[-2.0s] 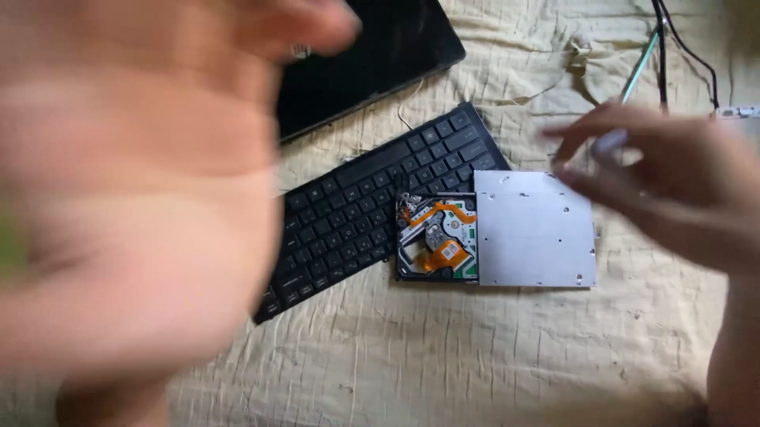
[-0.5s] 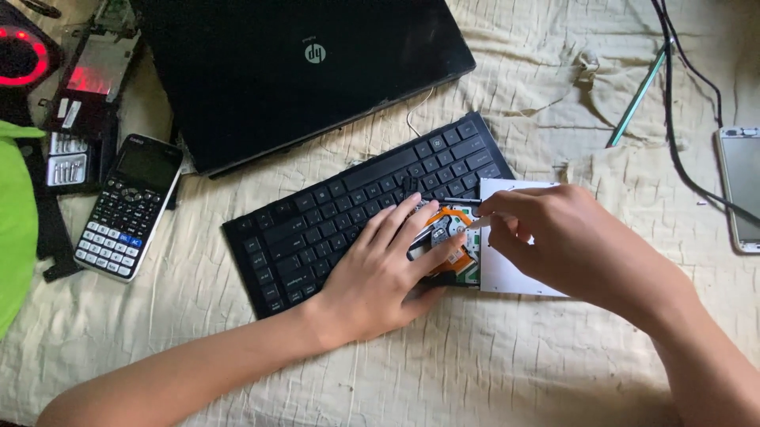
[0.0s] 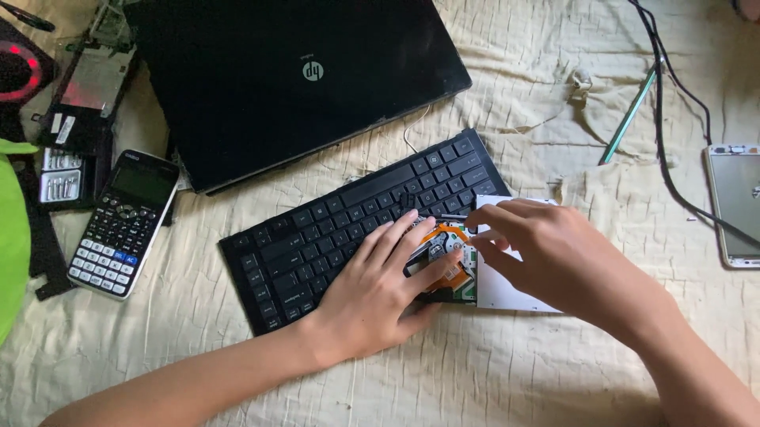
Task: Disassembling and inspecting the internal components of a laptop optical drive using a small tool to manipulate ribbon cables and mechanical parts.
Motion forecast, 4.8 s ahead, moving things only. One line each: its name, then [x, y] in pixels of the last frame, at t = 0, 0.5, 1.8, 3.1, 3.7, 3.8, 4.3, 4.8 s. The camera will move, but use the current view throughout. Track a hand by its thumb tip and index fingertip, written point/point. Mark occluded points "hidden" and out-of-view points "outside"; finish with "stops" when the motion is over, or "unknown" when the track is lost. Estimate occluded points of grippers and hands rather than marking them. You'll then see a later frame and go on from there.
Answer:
small silver screwdriver: [484, 238] [466, 239] hidden hidden hidden hidden [471, 241] [457, 240]
left hand: [445, 311]/[463, 250] [441, 309]/[461, 250] [444, 313]/[460, 246] [430, 303]/[441, 225] [430, 295]/[418, 199] [429, 290]/[414, 195] [398, 242]/[409, 216] [410, 262]/[422, 242]
right hand: [471, 248]/[469, 231] [463, 253]/[470, 242] [461, 245]/[446, 223] [459, 257]/[465, 237] [473, 254]/[463, 239] [477, 258]/[459, 237] [459, 254]/[460, 240] [449, 244]/[454, 242]

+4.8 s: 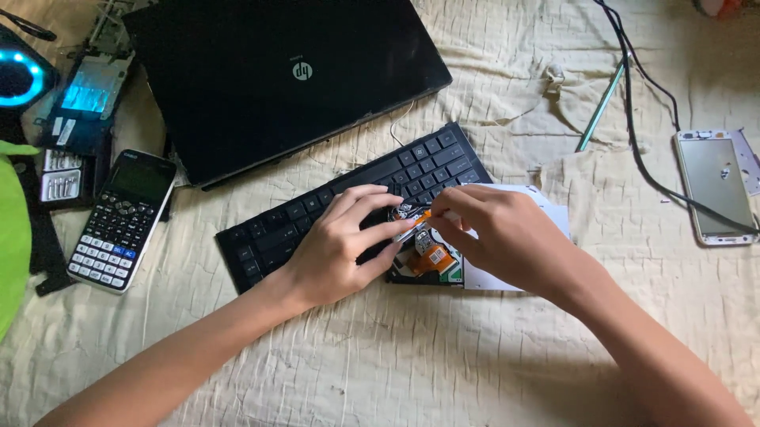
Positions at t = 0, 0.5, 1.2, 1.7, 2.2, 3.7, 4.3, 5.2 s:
left hand: [399, 244]/[410, 224] [401, 247]/[411, 221] [405, 251]/[412, 219] [410, 263]/[418, 225] [410, 262]/[423, 223] stops
right hand: [435, 224]/[439, 222] [432, 221]/[437, 222] [423, 226]/[428, 221] [420, 223]/[421, 220] [425, 231]/[418, 217] [428, 229]/[416, 208] [437, 231]/[423, 212] [435, 233]/[424, 217]

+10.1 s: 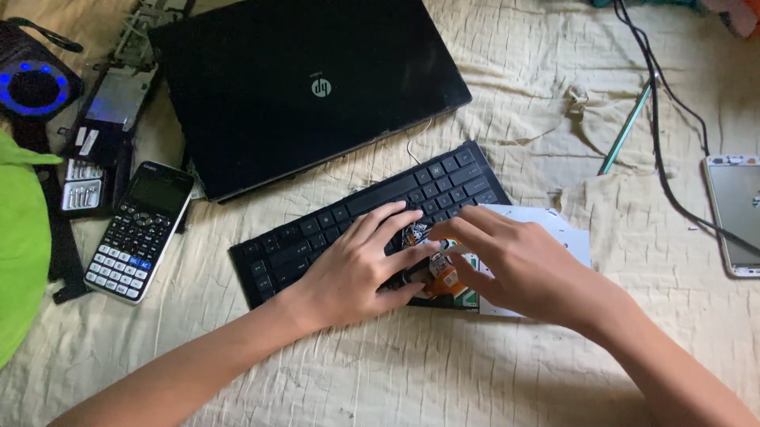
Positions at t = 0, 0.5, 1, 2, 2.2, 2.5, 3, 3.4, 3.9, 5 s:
small silver screwdriver: [449, 244] [482, 243] hidden hidden hidden hidden hidden hidden hidden hidden
left hand: [422, 284]/[435, 248] [424, 288]/[437, 245] [425, 288]/[439, 245] [424, 287]/[440, 243] [423, 287]/[439, 242] [424, 289]/[434, 239] [427, 295]/[444, 245] [427, 302]/[443, 247] [427, 300]/[443, 241] [428, 295]/[425, 245]
right hand: [453, 260]/[433, 243] [463, 250]/[448, 224] [455, 252]/[442, 229] [450, 258]/[442, 227] [451, 256]/[442, 236] [448, 263]/[440, 244] [450, 258]/[443, 239] [451, 258]/[444, 240] [448, 261]/[447, 242] [453, 252]/[445, 234]

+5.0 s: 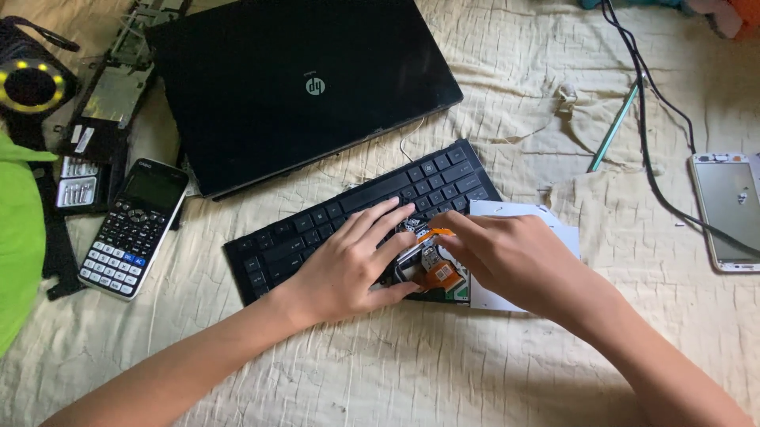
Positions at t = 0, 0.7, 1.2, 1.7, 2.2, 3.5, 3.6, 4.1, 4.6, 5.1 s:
left hand: [419, 290]/[416, 240] [413, 272]/[410, 243] [406, 265]/[416, 247] [408, 265]/[410, 259] [410, 266]/[412, 255] [411, 274]/[415, 250] [412, 274]/[415, 250] [411, 274]/[415, 250] [411, 276]/[417, 250] [412, 283]/[420, 247]
right hand: [443, 247]/[436, 229] [441, 244]/[429, 217] [444, 242]/[428, 217] [445, 231]/[431, 219] [448, 228]/[432, 219] [447, 238]/[431, 227] [445, 238]/[434, 231] [445, 244]/[435, 235] [443, 238]/[435, 234] [451, 248]/[437, 241]

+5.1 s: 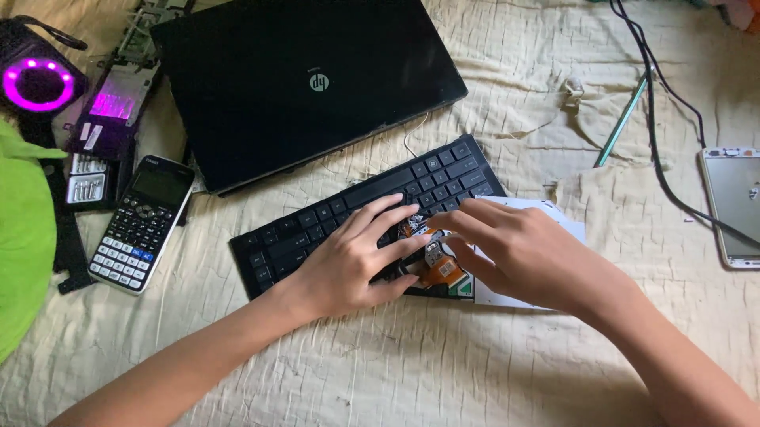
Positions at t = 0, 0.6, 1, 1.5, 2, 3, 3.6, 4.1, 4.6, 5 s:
right hand: [454, 244]/[440, 237] [446, 243]/[434, 237] [444, 243]/[434, 239] [440, 245]/[432, 239] [439, 246]/[429, 236] [446, 241]/[429, 220] [447, 246]/[430, 226] [442, 243]/[435, 230] [445, 246]/[435, 235] [448, 243]/[438, 231]

